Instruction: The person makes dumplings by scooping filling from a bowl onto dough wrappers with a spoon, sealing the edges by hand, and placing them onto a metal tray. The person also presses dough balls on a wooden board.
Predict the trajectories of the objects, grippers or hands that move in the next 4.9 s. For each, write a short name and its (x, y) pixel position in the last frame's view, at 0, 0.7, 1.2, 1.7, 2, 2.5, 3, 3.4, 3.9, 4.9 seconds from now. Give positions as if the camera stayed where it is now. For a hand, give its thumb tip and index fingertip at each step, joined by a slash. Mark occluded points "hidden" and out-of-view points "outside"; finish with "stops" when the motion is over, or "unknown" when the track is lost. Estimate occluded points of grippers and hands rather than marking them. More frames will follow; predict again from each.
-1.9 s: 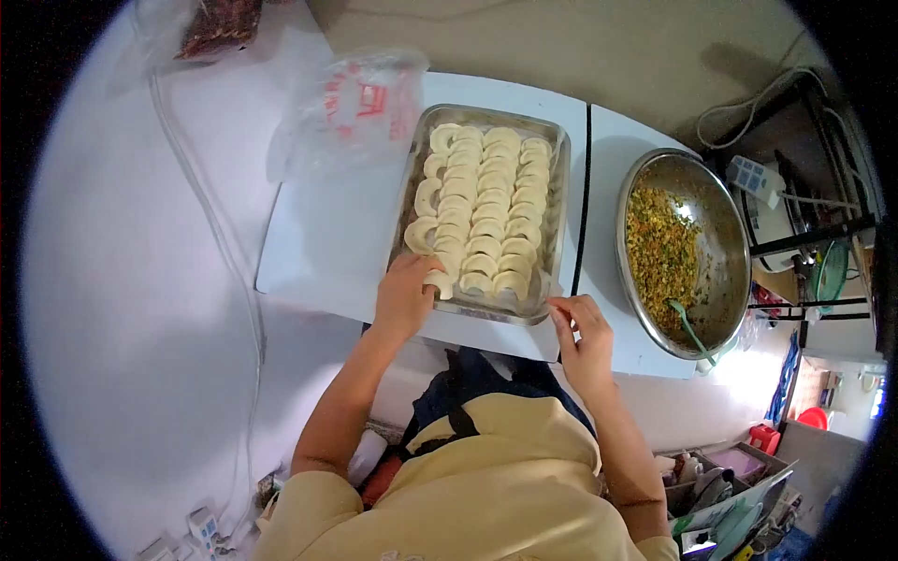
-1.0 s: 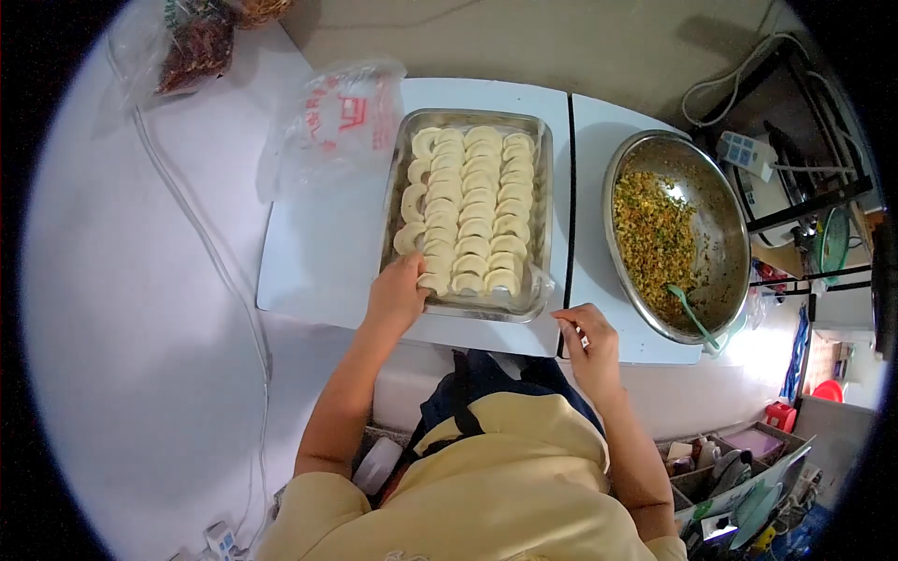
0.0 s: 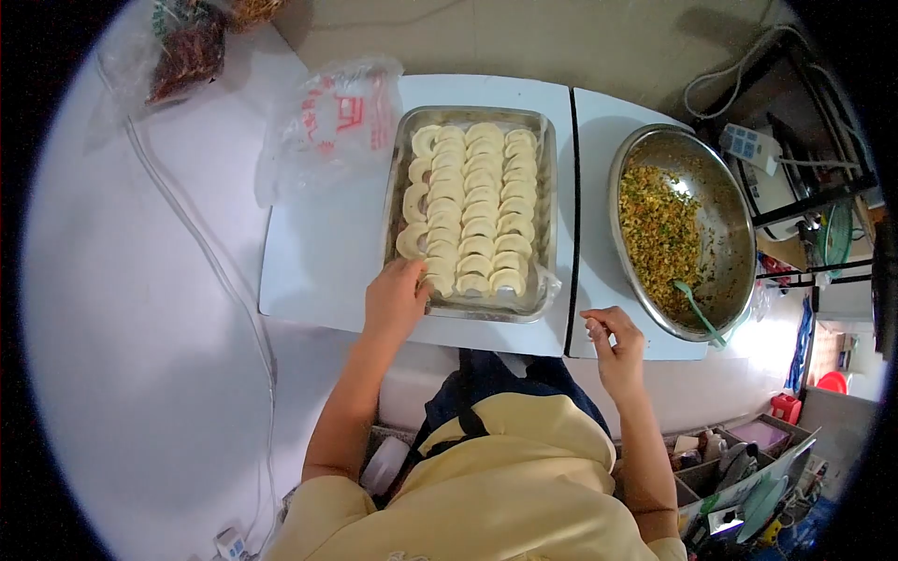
round dough wrapper: hidden hidden hidden hidden hidden hidden hidden outside outside (803, 435)
left hand: (428, 286)/(421, 270) (431, 272)/(430, 266) (383, 278)/(379, 271) (391, 268)/(389, 262) (447, 284)/(442, 273) (515, 331)/(516, 306) (532, 342)/(529, 310) (630, 310)/(621, 309) (708, 377)/(703, 376) (754, 402)/(745, 401)
right hand: (592, 323)/(588, 317) (447, 303)/(451, 272) (439, 299)/(440, 282) (470, 279)/(471, 266) (612, 282)/(608, 281) (646, 341)/(639, 337) (702, 410)/(701, 403) (671, 500)/(664, 497) outside (748, 421)/(749, 415)

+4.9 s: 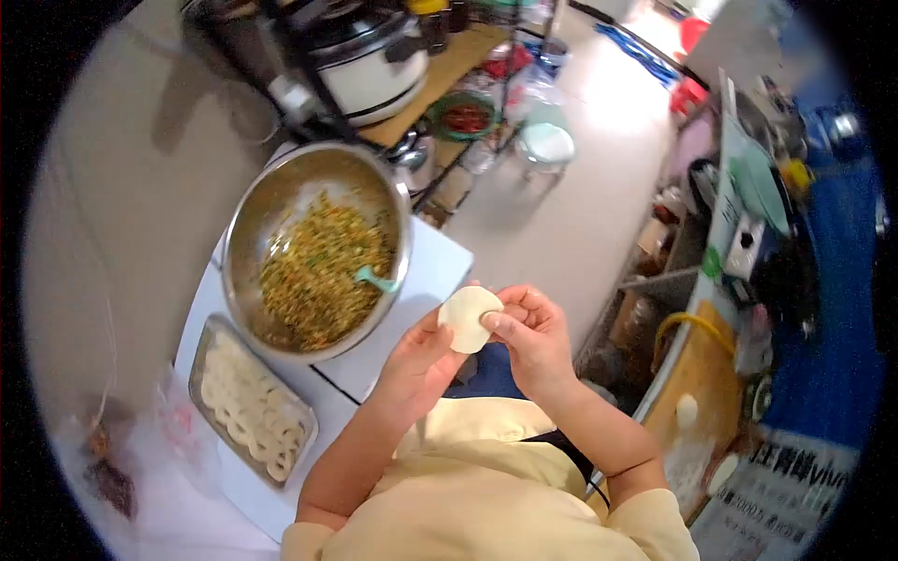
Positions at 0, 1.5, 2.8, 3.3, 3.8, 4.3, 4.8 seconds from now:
round dough wrapper: (470, 318) (224, 366) (226, 316) (225, 330) (212, 334) (185, 337) (183, 340)
mint green plastic spoon: (376, 280) (383, 288) (362, 260) (374, 289) (346, 290) (366, 285) (370, 301)
left hand: (439, 318)/(474, 296) (255, 358)/(267, 343) (279, 299)/(292, 276) (292, 312)/(294, 288) (265, 319)/(282, 294) (274, 317)/(293, 283) (263, 318)/(292, 287)
right hand: (491, 314)/(492, 301) (374, 271)/(375, 276) (386, 283)/(370, 263) (385, 312)/(368, 299) (343, 316)/(325, 309) (325, 325)/(307, 317) (322, 324)/(309, 314)

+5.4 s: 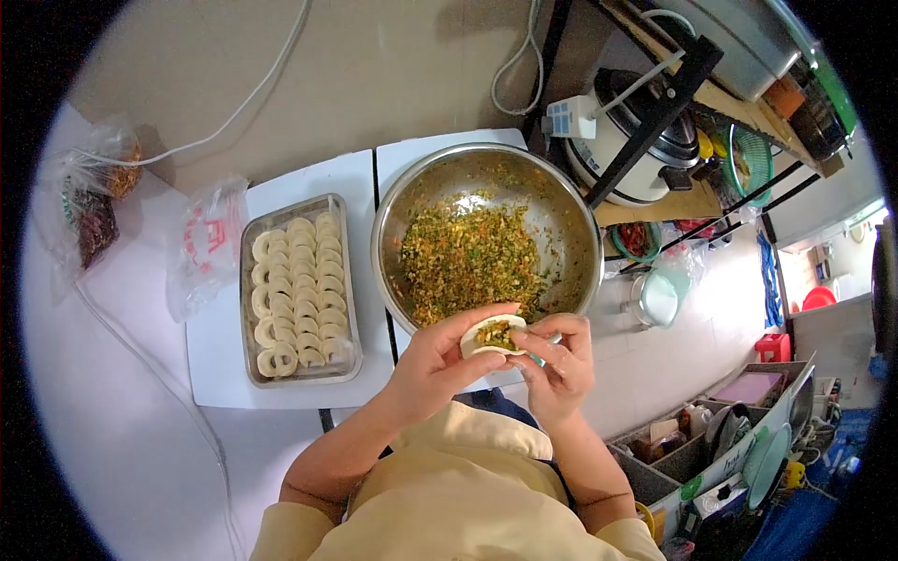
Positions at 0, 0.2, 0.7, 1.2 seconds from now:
mint green plastic spoon: (537, 356) (544, 347) (514, 315) hidden
left hand: (500, 360)/(509, 305) (506, 366)/(516, 315) (505, 359)/(513, 319) (494, 336)/(511, 308)
right hand: (506, 360)/(519, 336) (508, 356)/(515, 336) (512, 350)/(521, 336) (520, 338)/(530, 305)

